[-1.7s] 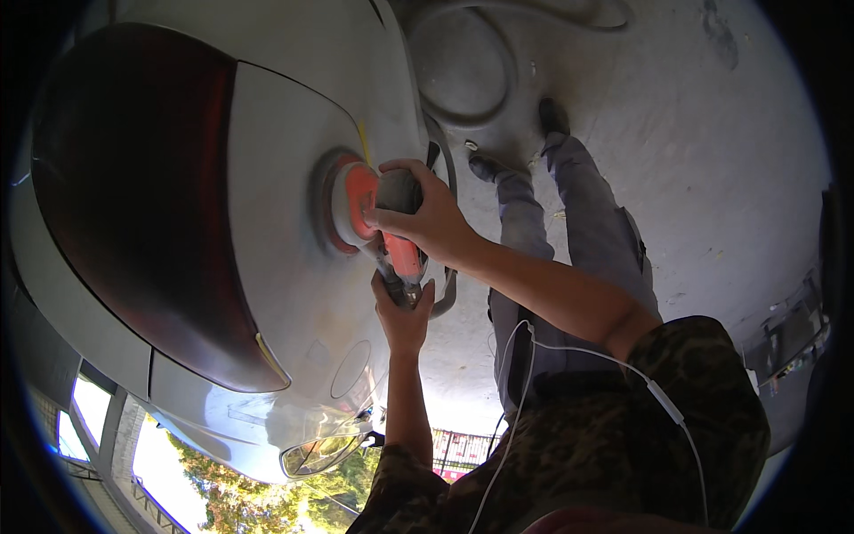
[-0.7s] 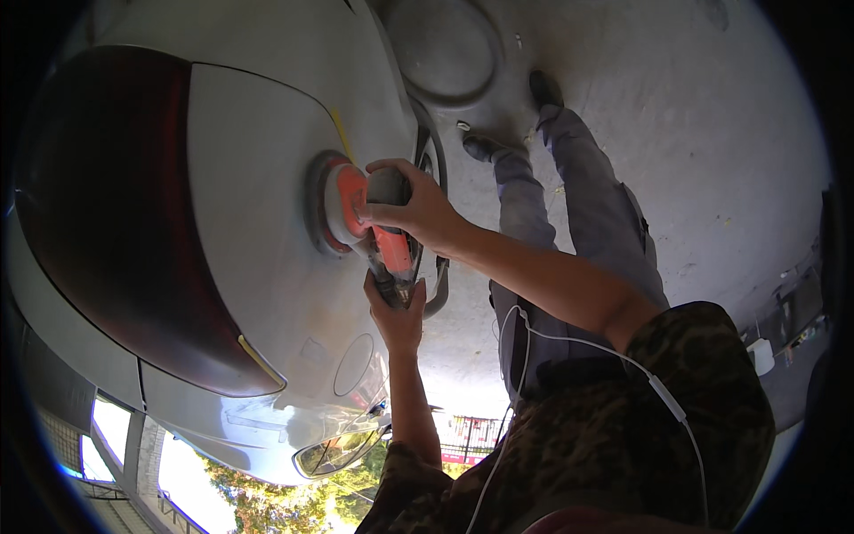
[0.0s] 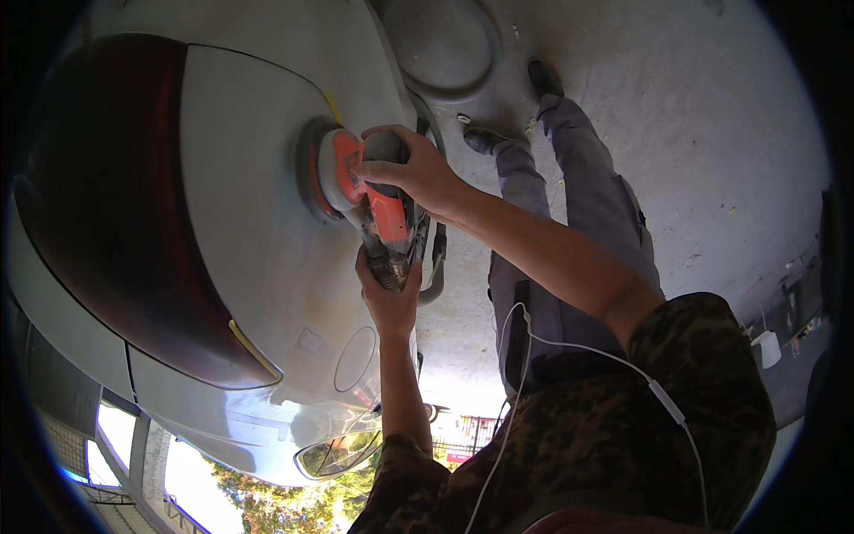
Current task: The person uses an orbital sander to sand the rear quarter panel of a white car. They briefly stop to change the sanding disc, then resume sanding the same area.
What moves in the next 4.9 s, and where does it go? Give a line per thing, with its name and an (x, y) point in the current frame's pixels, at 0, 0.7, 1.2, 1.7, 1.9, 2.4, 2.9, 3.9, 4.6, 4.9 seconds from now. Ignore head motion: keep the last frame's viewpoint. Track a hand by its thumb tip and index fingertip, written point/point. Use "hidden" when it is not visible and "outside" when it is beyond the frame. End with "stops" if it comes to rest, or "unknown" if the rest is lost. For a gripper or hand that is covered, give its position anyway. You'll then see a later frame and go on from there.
orange and grey orbital sander: (364, 187) (362, 207) (370, 219) (370, 222) (363, 202) (369, 209) (371, 210) (377, 225) (366, 204) (372, 234)
left hand: (418, 269)/(369, 249) (416, 272)/(369, 254) (427, 280)/(379, 259) (432, 280)/(384, 260) (425, 270)/(375, 251) (428, 279)/(380, 259) (432, 276)/(385, 255) (433, 288)/(388, 266) (423, 278)/(375, 256) (423, 291)/(382, 273)
right hand: (361, 178)/(365, 148) (357, 217)/(368, 172) (364, 217)/(371, 178) (362, 220)/(368, 179) (360, 202)/(362, 164) (364, 204)/(367, 171) (364, 204)/(367, 171) (368, 214)/(368, 180) (361, 196)/(363, 164) (363, 237)/(373, 197)

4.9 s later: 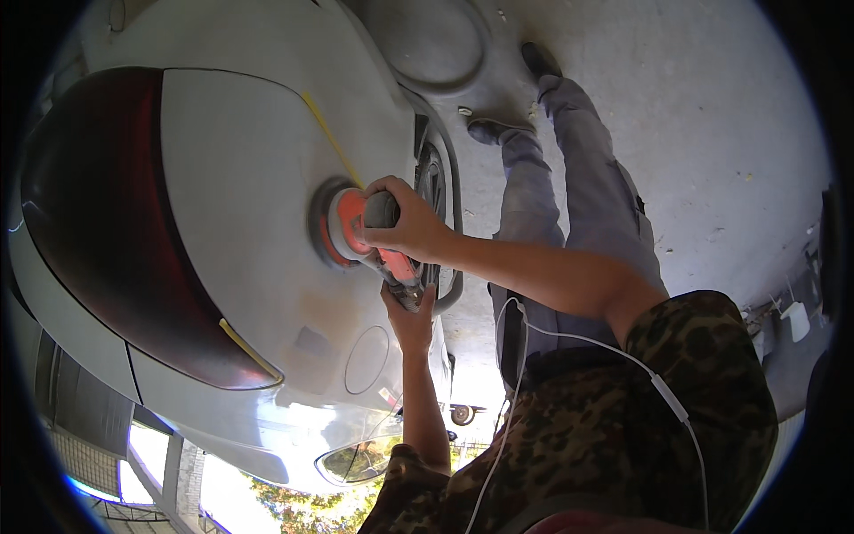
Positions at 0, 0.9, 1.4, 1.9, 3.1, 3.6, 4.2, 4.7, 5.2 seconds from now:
orange and grey orbital sander: (372, 232) (353, 199) (354, 197) (353, 191) (354, 174) (351, 186) (355, 159) (352, 184) (351, 193)
left hand: (432, 287)/(390, 273) (424, 259)/(387, 245) (428, 253)/(390, 239) (430, 243)/(392, 230) (427, 234)/(394, 223) (427, 231)/(393, 222) (423, 227)/(391, 216) (431, 233)/(397, 223) (434, 231)/(399, 222)
right hand: (358, 235)/(366, 195) (342, 214)/(351, 164) (343, 210)/(354, 158) (343, 197)/(357, 151) (343, 181)/(360, 140) (342, 188)/(357, 146) (343, 162)/(362, 124) (344, 193)/(357, 152) (345, 199)/(357, 158)

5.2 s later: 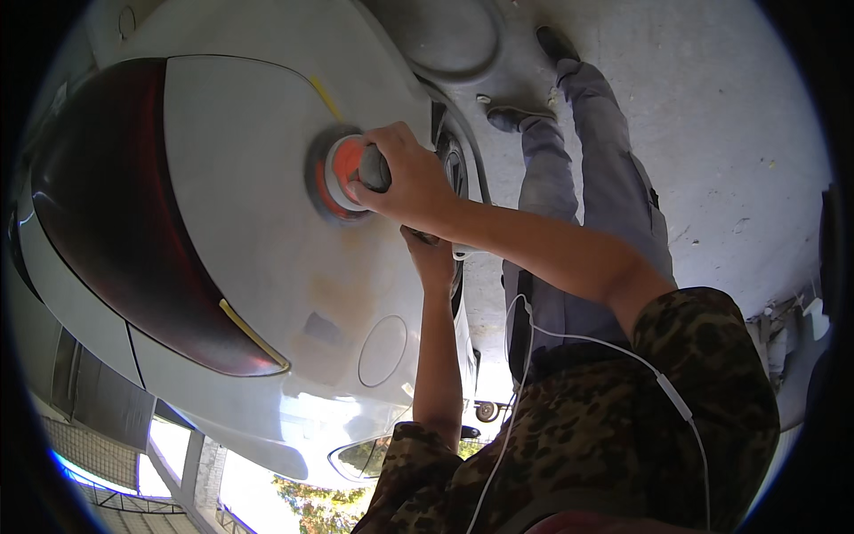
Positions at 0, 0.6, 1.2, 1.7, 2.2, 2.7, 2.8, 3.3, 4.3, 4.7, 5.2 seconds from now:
orange and grey orbital sander: (364, 176) (358, 145) (372, 170) (359, 157) (362, 150) (352, 169) (348, 173) (340, 179) (349, 178) (352, 154) (350, 148)
left hand: (453, 216)/(417, 208) (446, 204)/(409, 194) (461, 216)/(425, 202) (453, 207)/(416, 195) (454, 205)/(417, 189) (454, 209)/(413, 197) (449, 212)/(407, 200) (438, 228)/(396, 218) (458, 219)/(417, 208) (454, 210)/(412, 198) (448, 200)/(405, 188)
right hand: (357, 180)/(368, 138) (350, 155)/(366, 112) (363, 182)/(370, 136) (352, 167)/(363, 124) (353, 163)/(365, 118) (348, 182)/(351, 137) (344, 187)/(347, 143) (338, 198)/(339, 151) (348, 192)/(348, 145) (351, 163)/(359, 124) (346, 153)/(357, 111)

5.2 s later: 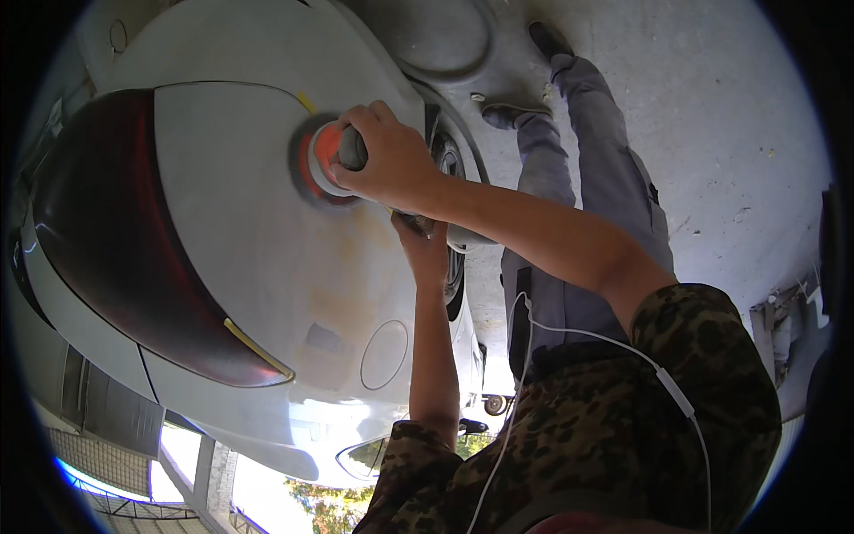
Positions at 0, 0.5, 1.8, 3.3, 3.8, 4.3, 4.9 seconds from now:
orange and grey orbital sander: (343, 160) (340, 222) (335, 190) (335, 165) (354, 234) (336, 149) (331, 159)
left hand: (443, 206)/(400, 195) (441, 234)/(408, 218) (432, 221)/(394, 216) (429, 202)/(383, 197) (430, 234)/(392, 223) (426, 196)/(380, 195) (427, 199)/(379, 196)
right hand: (338, 167)/(347, 124) (339, 242)/(332, 196) (329, 205)/(325, 159) (312, 176)/(306, 129) (345, 258)/(328, 214) (309, 166)/(311, 114) (303, 184)/(300, 131)

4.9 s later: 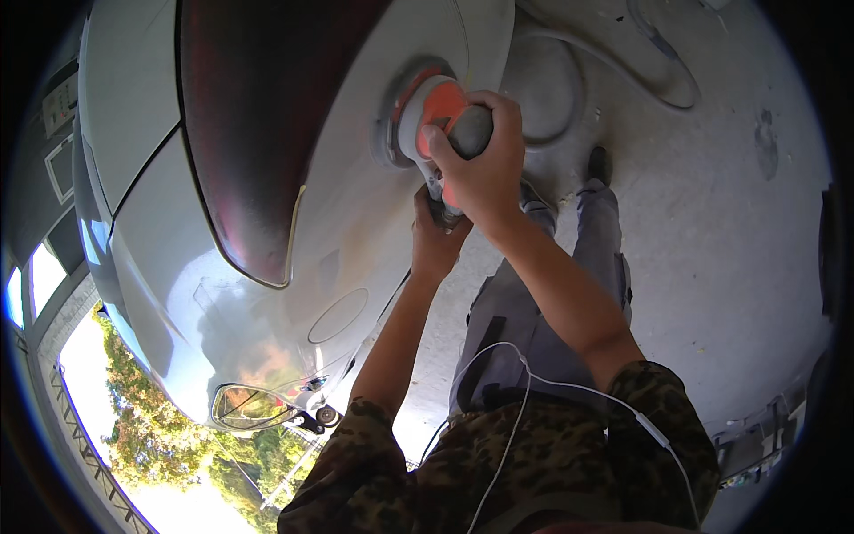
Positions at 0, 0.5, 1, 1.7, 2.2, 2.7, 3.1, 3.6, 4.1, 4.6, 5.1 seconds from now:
orange and grey orbital sander: (443, 135) (435, 146) (413, 164) (368, 222) (363, 235) (363, 213) (365, 194) (383, 170) (399, 146) (394, 144) (379, 158)
left hand: (470, 216)/(431, 186) (463, 231)/(428, 200) (461, 239)/(429, 201) (461, 260)/(443, 227) (458, 263)/(446, 237) (455, 267)/(450, 247) (450, 258)/(446, 248) (454, 263)/(448, 238) (457, 246)/(442, 209) (452, 231)/(433, 200) (448, 233)/(427, 198)
right hand: (432, 138)/(468, 103) (420, 158)/(458, 125) (396, 190)/(426, 159) (364, 249)/(370, 229) (356, 266)/(357, 249) (359, 250)/(366, 229) (362, 233)/(374, 203) (376, 205)/(398, 172) (394, 174)/(424, 139) (393, 164)/(428, 131) (387, 175)/(415, 140)

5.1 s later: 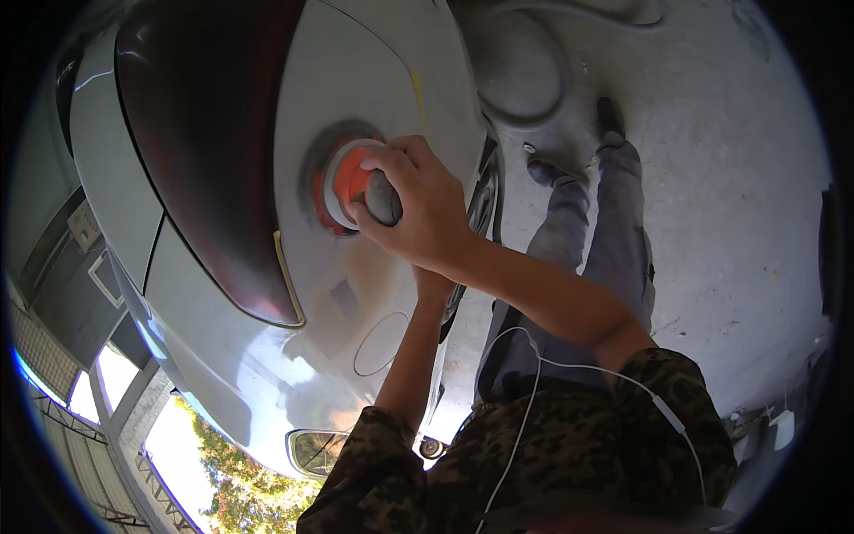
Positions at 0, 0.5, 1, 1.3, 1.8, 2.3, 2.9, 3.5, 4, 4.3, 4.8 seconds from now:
orange and grey orbital sander: (364, 186) (397, 165) (416, 156) (377, 217) (388, 217) (402, 201) (391, 221) (396, 213) (379, 240) (398, 217) (388, 235)
left hand: (465, 235)/(435, 208) (464, 232)/(428, 207) (463, 236)/(420, 213) (466, 258)/(429, 230) (469, 260)/(438, 231) (473, 257)/(436, 233) (471, 261)/(442, 235) (468, 258)/(441, 233) (477, 265)/(448, 238) (478, 265)/(449, 240) (477, 268)/(450, 246)
right hand: (363, 197)/(372, 157) (391, 172)/(407, 131) (400, 155)/(422, 122) (377, 229)/(386, 193) (389, 230)/(399, 193) (401, 213)/(414, 179) (394, 232)/(403, 197) (396, 225)/(407, 190) (380, 257)/(385, 229) (392, 240)/(398, 210) (381, 263)/(381, 240)

